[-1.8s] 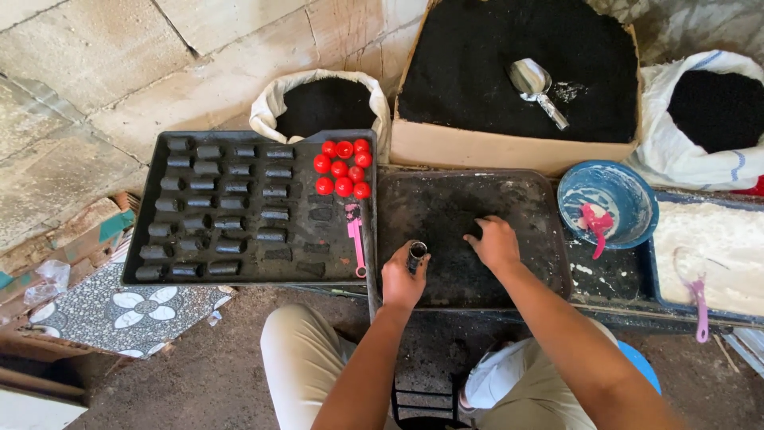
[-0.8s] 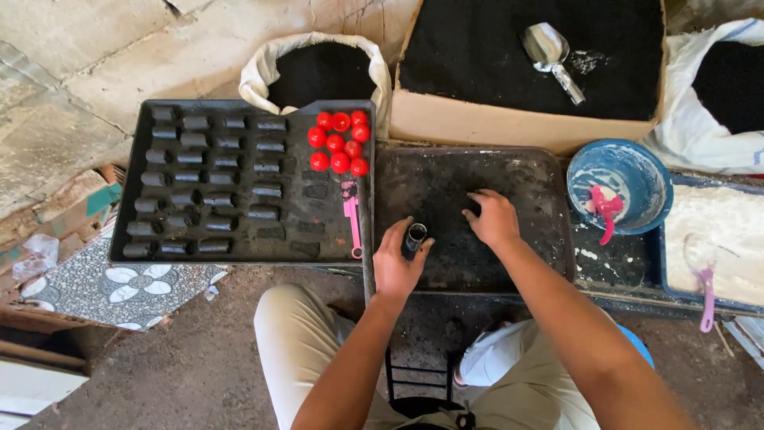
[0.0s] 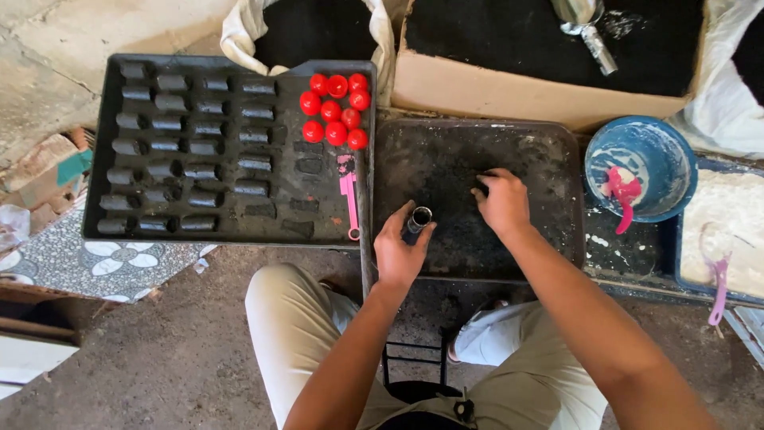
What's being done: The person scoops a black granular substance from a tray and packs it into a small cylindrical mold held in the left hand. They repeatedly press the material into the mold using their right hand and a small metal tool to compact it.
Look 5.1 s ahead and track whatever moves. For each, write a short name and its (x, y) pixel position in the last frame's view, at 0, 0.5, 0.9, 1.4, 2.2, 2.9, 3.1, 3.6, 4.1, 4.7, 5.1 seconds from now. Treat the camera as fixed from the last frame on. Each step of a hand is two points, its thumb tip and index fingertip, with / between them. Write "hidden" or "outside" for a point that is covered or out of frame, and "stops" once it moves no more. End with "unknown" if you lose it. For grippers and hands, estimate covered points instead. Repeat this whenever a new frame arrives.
right hand: (473, 190)/(479, 178) (483, 188)/(483, 183) (483, 179)/(487, 174) (431, 206)/(424, 197) (426, 211)/(416, 203) (440, 197)/(437, 188) (453, 258)/(451, 248) (462, 261)/(459, 255) (432, 213)/(432, 202) (480, 202)/(491, 187) (488, 195)/(493, 182)

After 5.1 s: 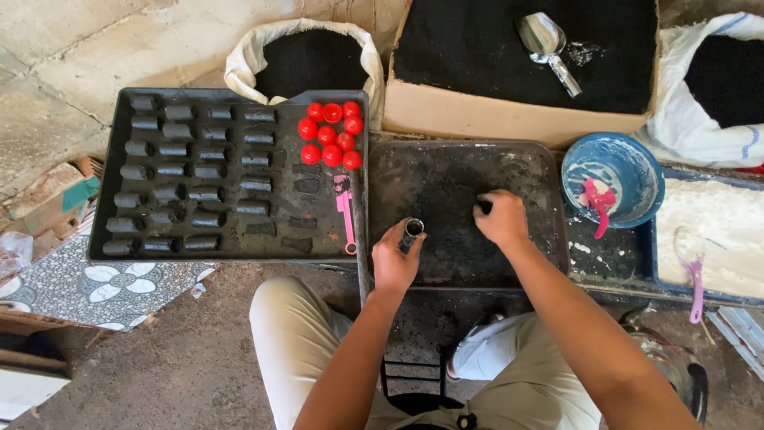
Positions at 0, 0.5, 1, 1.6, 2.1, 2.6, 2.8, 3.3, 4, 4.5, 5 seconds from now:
right hand: (474, 207)/(479, 196) (453, 194)/(454, 188) (465, 194)/(464, 188) (468, 201)/(467, 192) (469, 206)/(472, 203) (429, 217)/(421, 209) (426, 219)/(417, 210) (418, 221)/(411, 214) (430, 229)/(421, 226) (424, 241)/(417, 239) (428, 243)/(423, 236)

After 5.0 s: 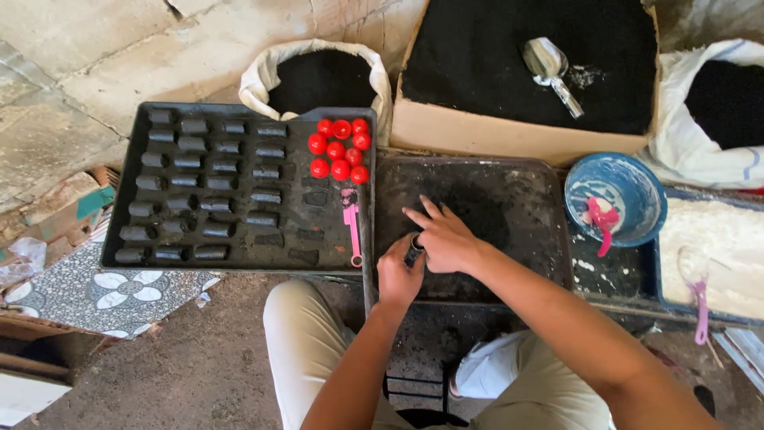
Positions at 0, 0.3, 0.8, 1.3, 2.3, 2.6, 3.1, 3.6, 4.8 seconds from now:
right hand: (432, 256)/(428, 249) (432, 254)/(429, 248) (432, 257)/(428, 249) (430, 254)/(427, 246) (434, 257)/(434, 251) (432, 259)/(433, 252) (429, 261)/(426, 250) (462, 218)/(455, 209) (466, 213)/(469, 201)

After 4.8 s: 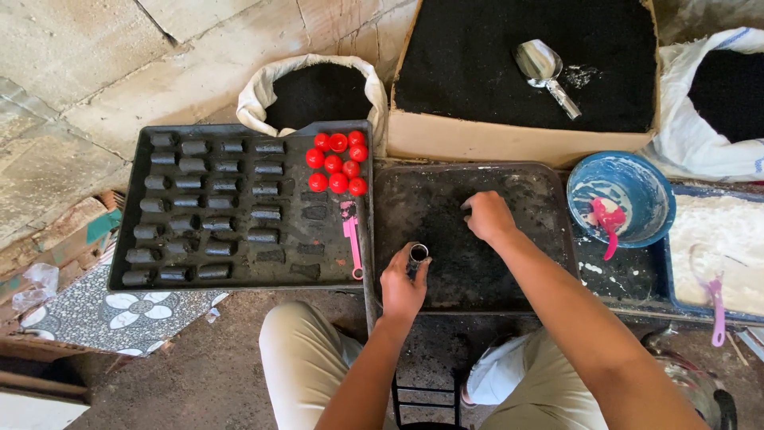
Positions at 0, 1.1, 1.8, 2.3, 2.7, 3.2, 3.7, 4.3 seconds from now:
right hand: (466, 220)/(468, 208) (480, 213)/(483, 209) (433, 243)/(417, 230) (424, 245)/(414, 235) (420, 244)/(413, 237) (435, 265)/(425, 260) stops

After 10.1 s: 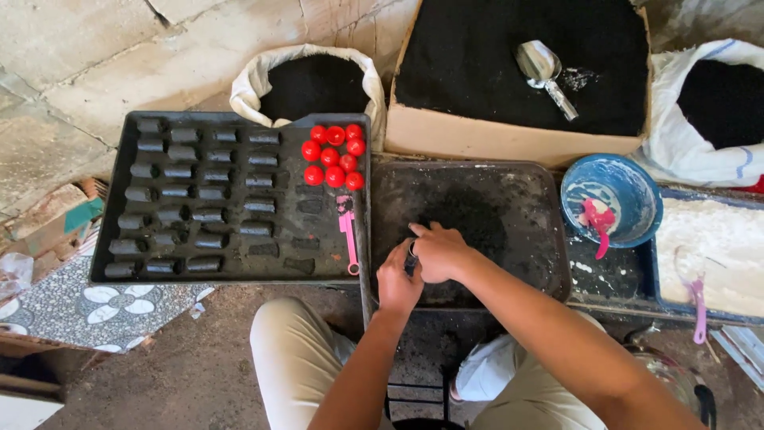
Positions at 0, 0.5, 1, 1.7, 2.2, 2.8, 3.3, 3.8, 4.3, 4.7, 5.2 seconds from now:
right hand: (428, 267)/(424, 257) (426, 268)/(425, 258) (430, 268)/(430, 259) (427, 266)/(425, 256) (480, 221)/(477, 208) (499, 234)/(492, 217) (499, 228)/(499, 222) (451, 239)/(437, 220) (434, 241)/(416, 227) (426, 243)/(417, 239) (435, 266)/(425, 258)

